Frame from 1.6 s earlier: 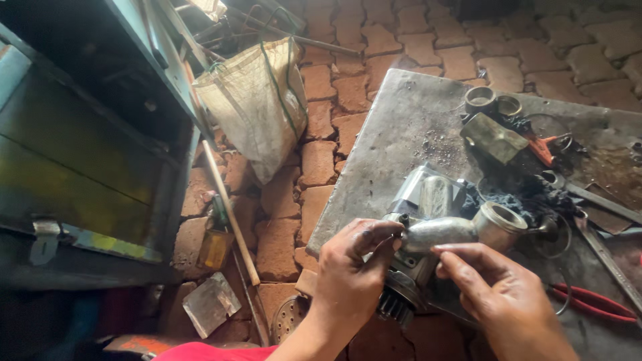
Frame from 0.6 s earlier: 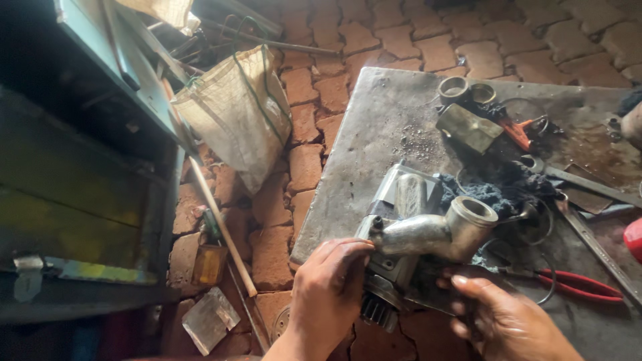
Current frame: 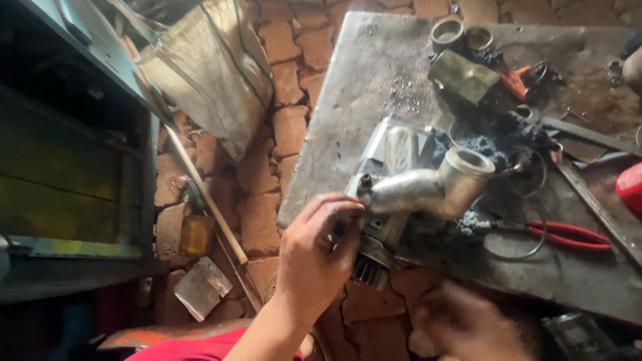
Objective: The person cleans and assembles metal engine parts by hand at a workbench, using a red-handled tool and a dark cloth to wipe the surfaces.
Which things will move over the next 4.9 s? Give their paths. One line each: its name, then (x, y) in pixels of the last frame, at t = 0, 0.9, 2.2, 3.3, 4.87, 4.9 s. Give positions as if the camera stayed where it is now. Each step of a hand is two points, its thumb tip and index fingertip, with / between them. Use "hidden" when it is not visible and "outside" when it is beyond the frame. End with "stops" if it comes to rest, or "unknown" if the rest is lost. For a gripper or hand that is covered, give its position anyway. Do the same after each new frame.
left hand: (359, 221)/(358, 208) (354, 224)/(360, 209) (360, 216)/(350, 205) (360, 219)/(345, 209) (385, 223)/(370, 212) (383, 223)/(371, 212)
right hand: (424, 319)/(429, 308) (407, 309)/(408, 287) (395, 236)/(387, 217) (380, 235)/(393, 221) (486, 152)/(497, 145) (484, 142)/(495, 135)

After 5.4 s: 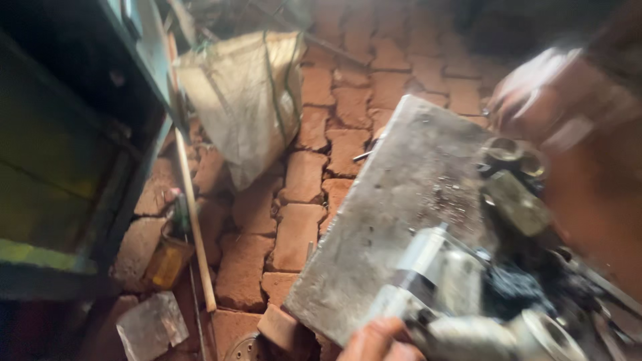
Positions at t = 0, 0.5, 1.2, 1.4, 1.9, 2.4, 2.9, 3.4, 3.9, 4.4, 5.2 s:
red-handled T-shaped hex key: (559, 224) (559, 224) (559, 224) (559, 224) (540, 209) outside outside outside (448, 354) outside outside
left hand: (421, 357)/(404, 339) (420, 345)/(408, 337) (407, 358)/(384, 344) (400, 353)/(379, 336) outside/(387, 348) outside outside/(401, 359) outside/(404, 343) outside outside outside
right hand: (437, 171)/(441, 168) (399, 221)/(399, 212) (608, 262)/(623, 253) (585, 249)/(598, 239) (538, 220)/(554, 197) outside outside outside/(468, 338) (473, 350)/(467, 316) outside outside

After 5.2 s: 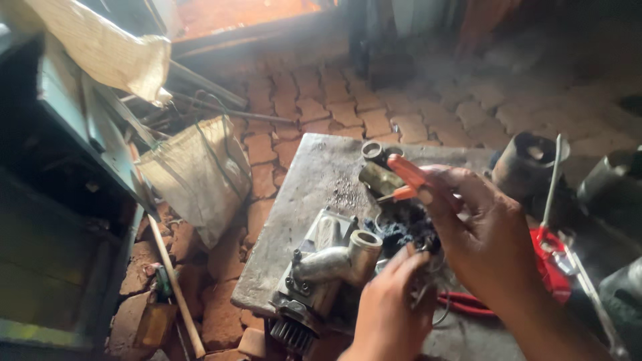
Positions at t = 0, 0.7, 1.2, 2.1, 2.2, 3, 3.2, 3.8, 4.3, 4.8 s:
red-handled T-shaped hex key: (409, 175) (295, 240) (300, 241) (292, 245) (286, 247) (289, 246) (296, 240) (299, 255) (298, 248) (310, 261)
left hand: (423, 312)/(418, 277) (280, 268)/(281, 253) (280, 268)/(283, 250) (288, 260)/(278, 227) (292, 267)/(277, 228) (302, 264)/(289, 234) (303, 260)/(296, 242) (305, 265)/(306, 241) (283, 237)/(289, 234) (299, 271)/(316, 240)
right hand: (422, 191)/(423, 176) (314, 251)/(307, 230) (328, 250)/(317, 228) (303, 245)/(293, 234) (300, 246)/(286, 231) (300, 253)/(283, 220) (296, 248)/(297, 220) (315, 252)/(300, 222) (301, 265)/(320, 254) (331, 251)/(334, 237)

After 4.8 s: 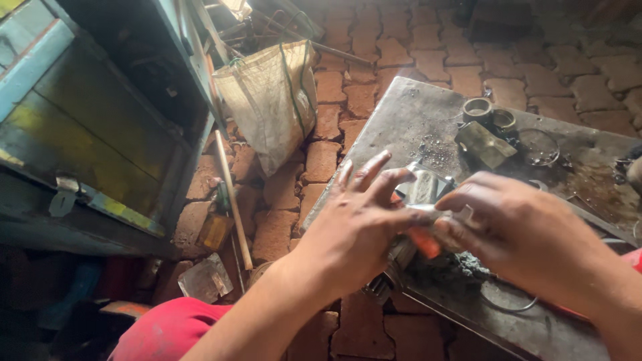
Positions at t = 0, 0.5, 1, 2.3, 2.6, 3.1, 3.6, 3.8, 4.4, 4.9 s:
red-handled T-shaped hex key: (416, 233) (400, 206) (405, 230) (400, 219) (413, 211) (409, 212) (404, 203) (405, 218) (412, 217) (400, 214)
left hand: (400, 240)/(429, 212) (413, 235)/(393, 174) (400, 224)/(405, 212) (390, 211)/(391, 178) (394, 229)/(401, 190) (406, 215)/(396, 168) (397, 212)/(389, 168) (389, 225)/(403, 181) (386, 223)/(397, 185) (396, 229)/(389, 174)
right hand: (439, 227)/(438, 211) (441, 226)/(444, 207) (424, 262)/(414, 247) (428, 258)/(412, 232) (446, 230)/(438, 216) (439, 253)/(417, 238) (428, 268)/(404, 249) (448, 243)/(426, 221) (447, 229)/(430, 213) (437, 250)/(418, 227)

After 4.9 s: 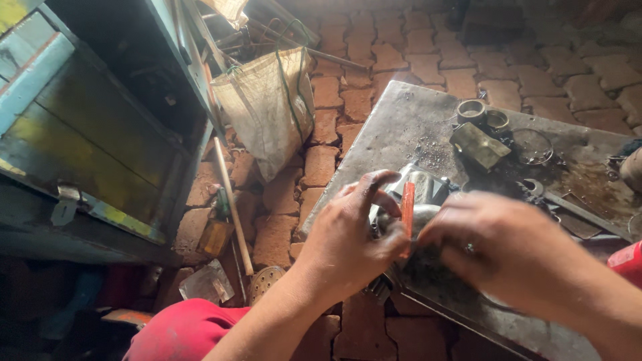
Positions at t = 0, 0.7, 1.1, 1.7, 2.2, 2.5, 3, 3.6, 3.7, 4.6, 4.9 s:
red-handled T-shaped hex key: (407, 216) (406, 216) (390, 210) (422, 223) (422, 207) (430, 216) (447, 235) (446, 231) (439, 229) (440, 181) (445, 188)
metal gear pump with elbow pipe: (409, 227) (409, 227) (409, 227) (414, 228) (426, 223) stops
left hand: (404, 231)/(396, 176) (396, 210)/(392, 201) (358, 205)/(358, 187) (400, 261)/(375, 228) (430, 288)/(375, 212) (430, 283)/(372, 214) (429, 280)/(372, 214) (432, 263)/(370, 212) (430, 263)/(372, 213) stops
right hand: (444, 252)/(425, 229) (409, 250)/(397, 232) (409, 233)/(394, 212) (433, 220)/(431, 197) (438, 222)/(465, 221) (446, 214)/(408, 205) (447, 230)/(429, 216) (441, 239)/(438, 219) (438, 238)/(430, 219) (432, 191)/(416, 175) (442, 196)/(423, 181)

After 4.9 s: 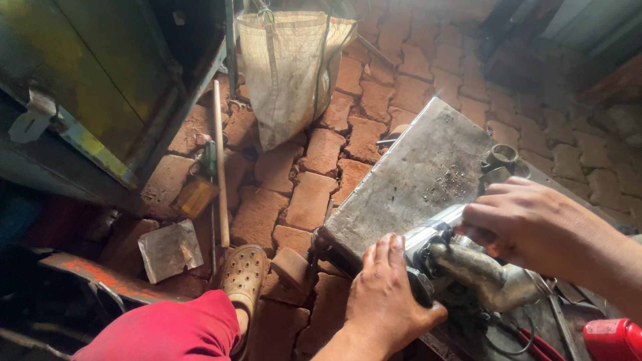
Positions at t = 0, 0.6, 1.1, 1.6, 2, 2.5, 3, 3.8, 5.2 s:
red-handled T-shaped hex key: (487, 239) (473, 198) (475, 218) (492, 203) (499, 221) (492, 218) (497, 216) (485, 223) (491, 200)
metal gear pump with elbow pipe: (441, 257) (443, 254) (445, 256) (452, 261) (464, 269) (454, 262) (457, 266) stops
left hand: (443, 307)/(394, 235) (442, 305)/(393, 233) (444, 307)/(395, 235) (467, 261)/(433, 216) (461, 232)/(457, 234) (456, 242)/(454, 236) (461, 244)/(441, 236) stops
right hand: (479, 245)/(464, 224) (454, 210)/(463, 186) (498, 213)/(485, 205) (497, 235)/(521, 251) (510, 239)/(495, 205) (489, 215)/(485, 215) (496, 228)/(496, 213) (495, 231)/(500, 220) (493, 225)/(500, 206)

